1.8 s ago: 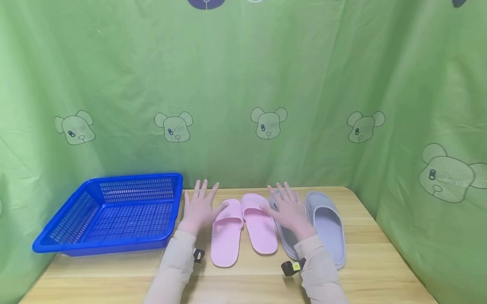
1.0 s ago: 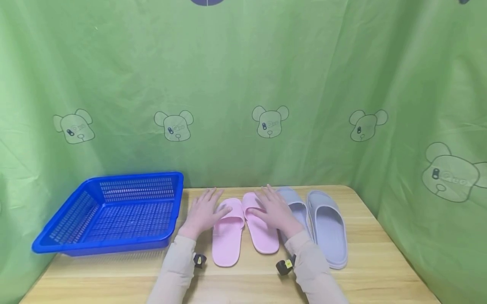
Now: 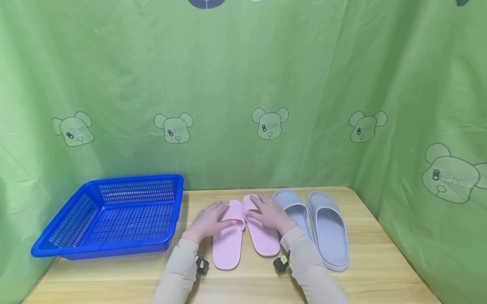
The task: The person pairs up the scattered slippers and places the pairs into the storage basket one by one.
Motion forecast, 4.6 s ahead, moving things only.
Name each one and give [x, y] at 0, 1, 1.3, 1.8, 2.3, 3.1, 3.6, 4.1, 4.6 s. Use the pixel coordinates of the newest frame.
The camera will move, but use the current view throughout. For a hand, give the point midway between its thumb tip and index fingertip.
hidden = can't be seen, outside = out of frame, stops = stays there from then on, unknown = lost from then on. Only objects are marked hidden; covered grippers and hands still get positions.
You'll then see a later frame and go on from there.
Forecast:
pink slipper: [228, 235] [229, 237] [228, 237] [227, 234] [226, 232] [225, 226] [225, 224] [225, 220] [226, 216]
pink slipper: [262, 225] [262, 227] [262, 228] [263, 226] [265, 225] [268, 217] [270, 215] [271, 213] [269, 210]
left hand: [245, 210] [246, 213] [245, 213] [243, 211] [241, 208] [238, 202] [236, 200] [234, 198] [233, 196]
right hand: [260, 203] [259, 203] [260, 204] [262, 203] [265, 201] [272, 195] [276, 192] [282, 188] [285, 185]

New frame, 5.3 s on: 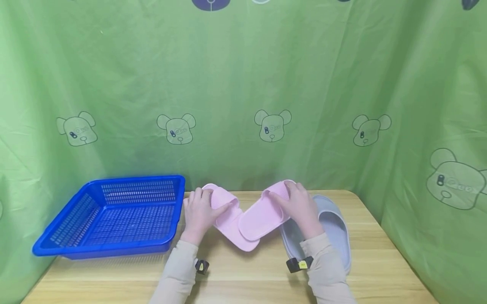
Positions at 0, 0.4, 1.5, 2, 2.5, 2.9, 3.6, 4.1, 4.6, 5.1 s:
pink slipper: [230, 217] [229, 215] [227, 213] [227, 212] [227, 211] [226, 210] stops
pink slipper: [269, 210] [266, 209] [263, 209] [261, 211] [257, 210] [254, 209] [251, 208] stops
right hand: [288, 186] [291, 186] [290, 189] [287, 191] [283, 190] [280, 190] [277, 190] [270, 198] [270, 203] [267, 204]

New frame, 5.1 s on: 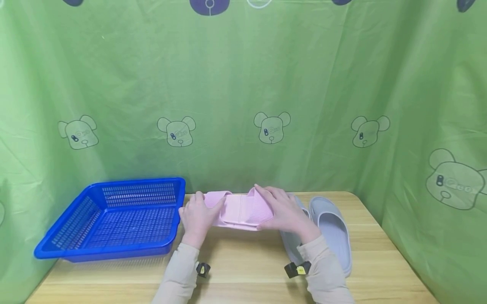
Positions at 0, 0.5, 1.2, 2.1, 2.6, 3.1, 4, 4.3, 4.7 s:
pink slipper: [224, 210] [224, 211] [224, 211] [225, 211] [226, 210] [226, 210] [228, 208] [230, 207] [234, 206]
left hand: [228, 199] [227, 199] [228, 198] [230, 198] [230, 198] [230, 198] [233, 197] [235, 196] [241, 202]
right hand: [267, 205] [266, 205] [263, 206] [259, 206] [257, 206] [256, 206] [259, 204] [262, 202] [266, 201]

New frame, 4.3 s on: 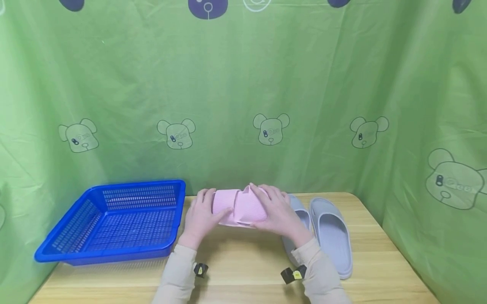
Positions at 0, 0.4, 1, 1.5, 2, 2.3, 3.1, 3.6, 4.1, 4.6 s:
pink slipper: [230, 209] [234, 208] [235, 208] [235, 209] [236, 208] [237, 208] [232, 209] [226, 207] [216, 202] [206, 198]
pink slipper: [244, 207] [247, 206] [248, 207] [248, 206] [248, 207] [249, 206] [245, 207] [239, 204] [230, 198] [220, 192]
left hand: [235, 198] [241, 204] [242, 208] [243, 209] [244, 208] [244, 207] [242, 209] [235, 207] [226, 202] [215, 199]
right hand: [262, 203] [266, 202] [267, 203] [265, 203] [265, 204] [266, 203] [263, 205] [263, 202] [260, 203] [252, 208]

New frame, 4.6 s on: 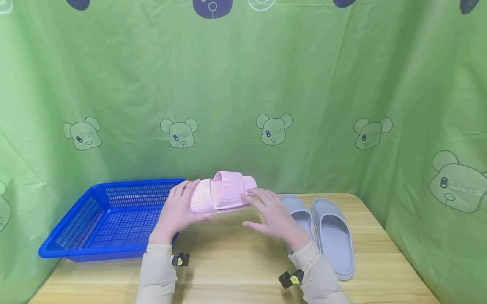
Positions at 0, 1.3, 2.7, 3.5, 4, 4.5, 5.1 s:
pink slipper: [208, 197] [183, 192] [154, 189] [145, 192] [136, 193] [133, 197] [133, 199]
pink slipper: [222, 192] [198, 186] [171, 183] [162, 186] [153, 189] [150, 193] [150, 195]
left hand: [217, 198] [192, 194] [164, 191] [155, 193] [146, 196] [142, 198] [142, 199]
right hand: [254, 208] [233, 228] [206, 256] [193, 258] unknown

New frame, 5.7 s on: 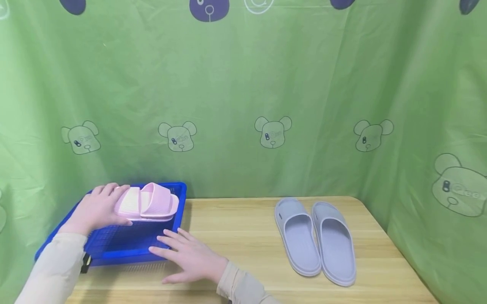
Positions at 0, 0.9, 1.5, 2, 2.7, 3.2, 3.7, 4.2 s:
left hand: [144, 204] [149, 204] [149, 203] [151, 203] [151, 185] [148, 179] [139, 175] [131, 175]

